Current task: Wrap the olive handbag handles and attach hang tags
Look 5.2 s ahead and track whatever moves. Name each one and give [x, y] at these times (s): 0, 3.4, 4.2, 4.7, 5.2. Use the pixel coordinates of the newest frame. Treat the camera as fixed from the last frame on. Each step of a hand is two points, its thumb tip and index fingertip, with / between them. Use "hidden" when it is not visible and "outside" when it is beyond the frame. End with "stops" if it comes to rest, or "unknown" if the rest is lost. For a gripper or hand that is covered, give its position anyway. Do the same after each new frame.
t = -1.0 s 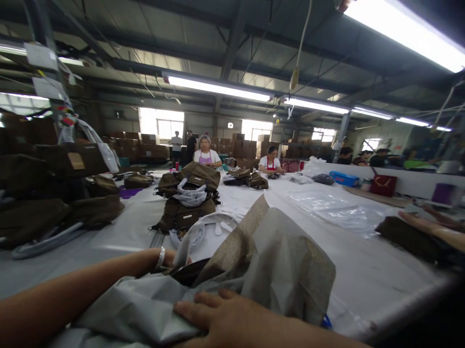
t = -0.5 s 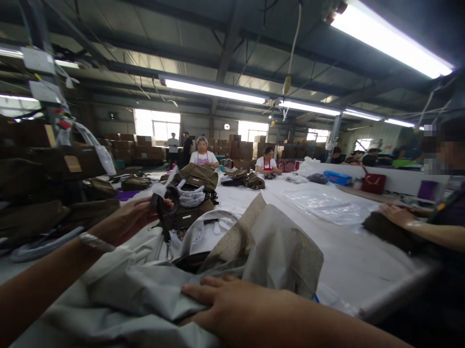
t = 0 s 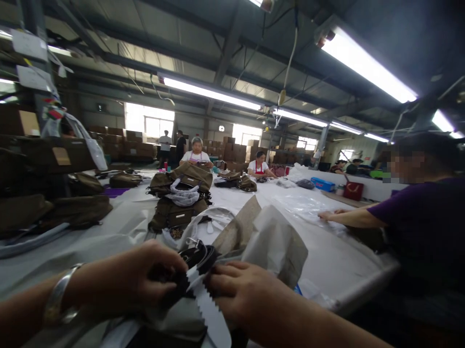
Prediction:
olive handbag with white-wrapped handles: [207, 259] [207, 259] [207, 259] [147, 320] [149, 323]
large grey stuffing paper: [254, 253] [252, 241] stops
grey stuffing paper sheet: hidden [118, 214] [163, 285] [148, 319] [148, 325]
left hand: [181, 287]/[188, 282] [113, 224]/[109, 215] [152, 315]/[164, 308] outside outside
right hand: [214, 311]/[208, 308] [154, 238]/[144, 212] unknown

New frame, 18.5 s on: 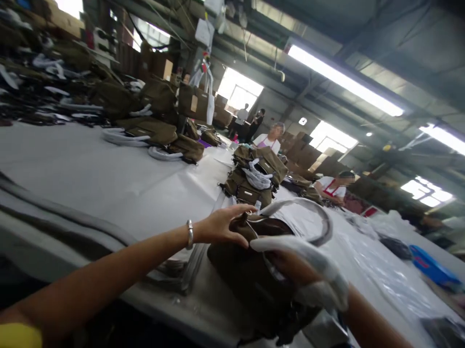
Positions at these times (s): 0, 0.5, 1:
olive handbag with white-wrapped handles: [263, 276] [244, 266] [255, 287]
left hand: [250, 248]/[257, 211] [240, 188]/[250, 207] [240, 188]/[242, 201]

